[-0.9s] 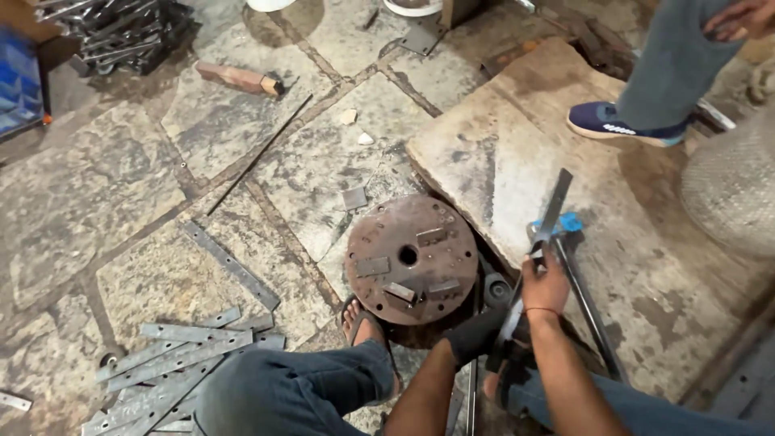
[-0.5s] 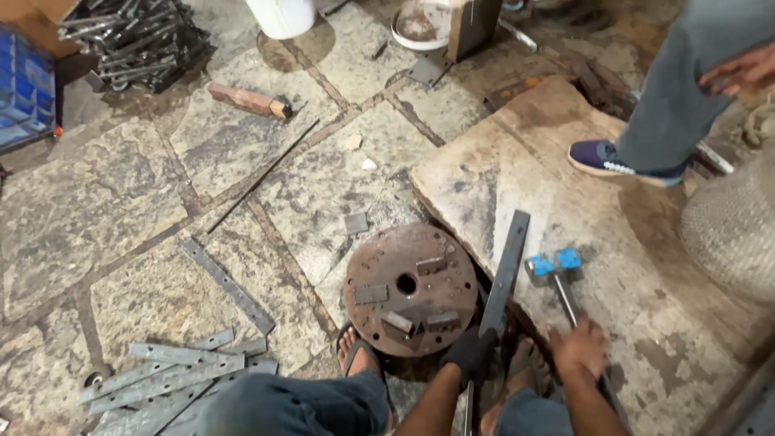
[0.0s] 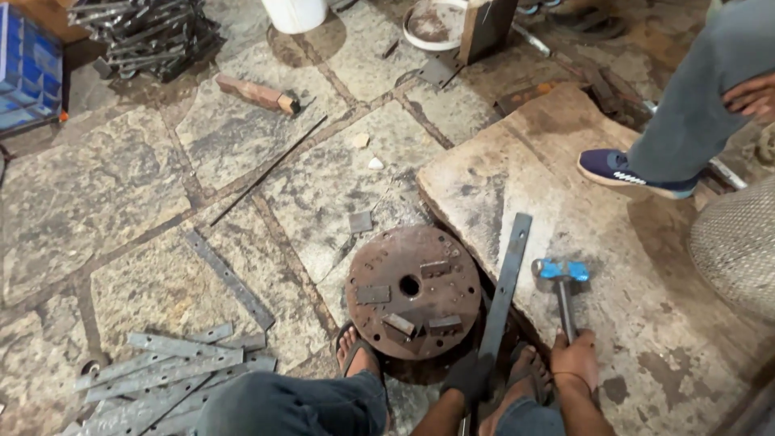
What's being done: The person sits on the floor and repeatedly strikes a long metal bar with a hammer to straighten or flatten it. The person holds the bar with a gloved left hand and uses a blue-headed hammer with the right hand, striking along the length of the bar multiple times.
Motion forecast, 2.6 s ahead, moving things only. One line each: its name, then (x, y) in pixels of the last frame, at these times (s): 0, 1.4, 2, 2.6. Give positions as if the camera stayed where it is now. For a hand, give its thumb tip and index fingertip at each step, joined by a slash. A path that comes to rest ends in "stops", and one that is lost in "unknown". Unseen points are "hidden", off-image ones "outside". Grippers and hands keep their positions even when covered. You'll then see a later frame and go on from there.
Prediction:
long flat metal bar: (503, 294) (516, 298) (522, 297) (541, 272)
blue-headed hammer: (567, 319) (555, 259) (548, 304) (534, 338)
left hand: (490, 356)/(494, 371) (502, 356)/(496, 359) (507, 348)/(498, 360) (528, 333)/(520, 336)
right hand: (559, 333)/(582, 337) (550, 258)/(547, 289) (544, 304)/(537, 332) (532, 347)/(533, 374)

